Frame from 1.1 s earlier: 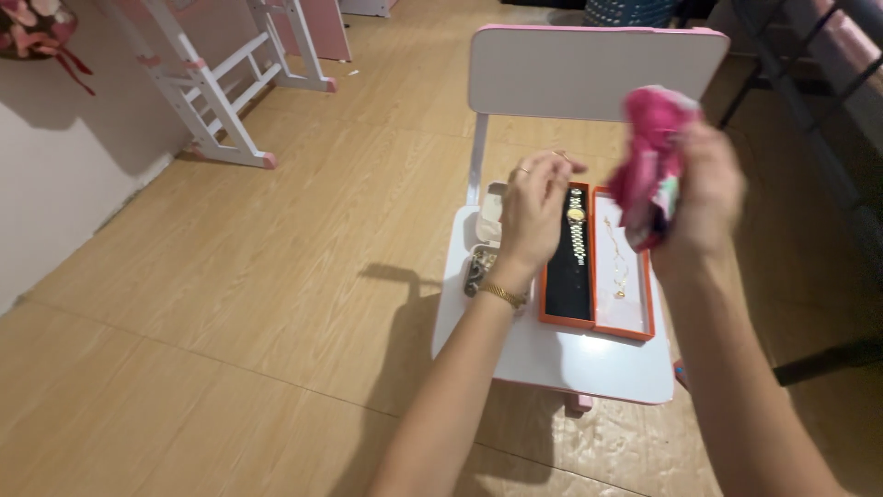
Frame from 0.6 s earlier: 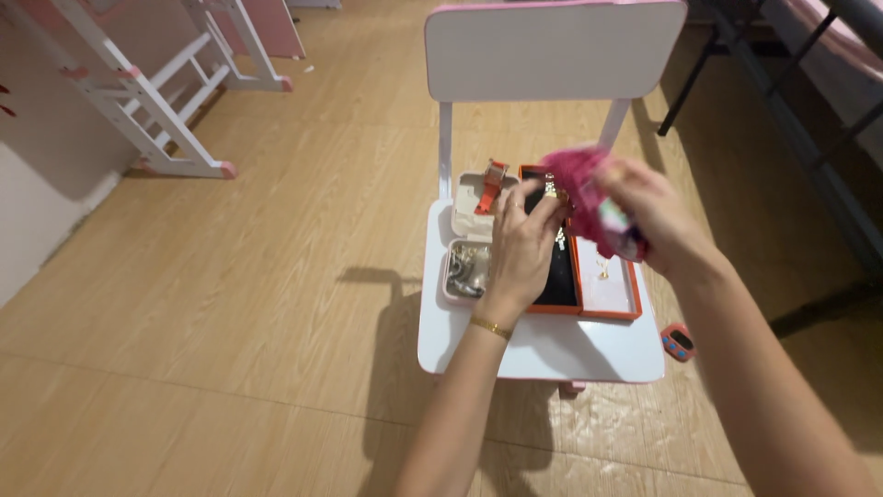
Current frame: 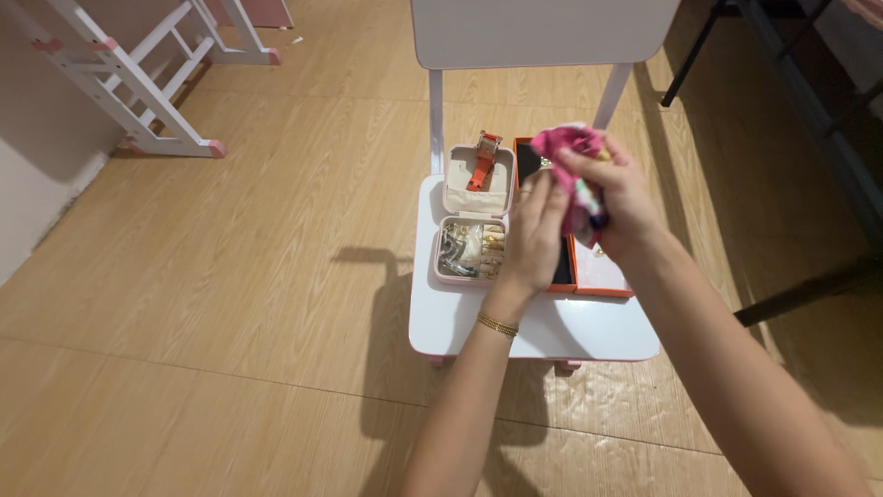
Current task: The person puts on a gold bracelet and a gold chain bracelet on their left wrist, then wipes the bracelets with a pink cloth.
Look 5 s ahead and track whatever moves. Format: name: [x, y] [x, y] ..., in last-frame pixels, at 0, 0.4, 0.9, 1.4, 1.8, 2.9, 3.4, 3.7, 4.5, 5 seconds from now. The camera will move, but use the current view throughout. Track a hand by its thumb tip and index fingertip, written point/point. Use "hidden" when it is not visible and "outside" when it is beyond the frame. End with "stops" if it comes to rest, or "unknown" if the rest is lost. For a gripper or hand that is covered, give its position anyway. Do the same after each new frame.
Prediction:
pink patterned cloth: [574, 177] [575, 177] [532, 190] [594, 164] [575, 166] [617, 150] [598, 147] [588, 149] [595, 153] [506, 234]
small gold jewelry piece: hidden hidden hidden [548, 180] hidden hidden [587, 115] [561, 140] [581, 131] hidden
left hand: [561, 182]/[571, 168] [576, 177]/[574, 190] [517, 175]/[541, 178] [537, 181]/[552, 185] [567, 193]/[566, 179] [607, 172]/[609, 145] [589, 133]/[587, 122] [570, 155]/[567, 143] [587, 140]/[583, 129] [461, 102]/[481, 113]
right hand: [569, 149]/[570, 133] [579, 141]/[564, 141] [543, 180]/[540, 170] [625, 117]/[604, 128] [586, 139]/[570, 146] [614, 120]/[615, 109] [612, 93]/[589, 101] [579, 123]/[583, 102] [590, 140]/[583, 104] [496, 239]/[485, 216]

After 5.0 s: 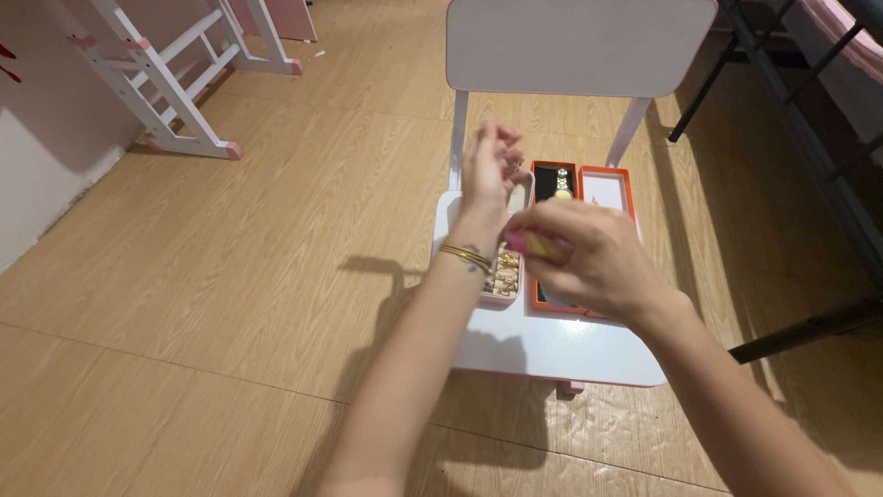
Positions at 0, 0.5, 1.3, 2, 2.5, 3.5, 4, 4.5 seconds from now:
pink patterned cloth: [531, 248] [529, 271] [488, 284] [488, 281] [493, 278] [509, 282] [526, 262] [624, 176]
left hand: [488, 122]/[506, 134] [493, 80]/[516, 103] [449, 79]/[478, 98] [446, 82]/[475, 99] [434, 84]/[463, 98] [464, 87]/[487, 105] [513, 99]/[534, 122] [623, 211]/[620, 202]
right hand: [521, 253]/[512, 230] [508, 276]/[504, 255] [473, 268]/[474, 248] [471, 268]/[472, 241] [468, 265]/[480, 250] [484, 273]/[494, 257] [520, 255]/[519, 248] [642, 151]/[618, 143]

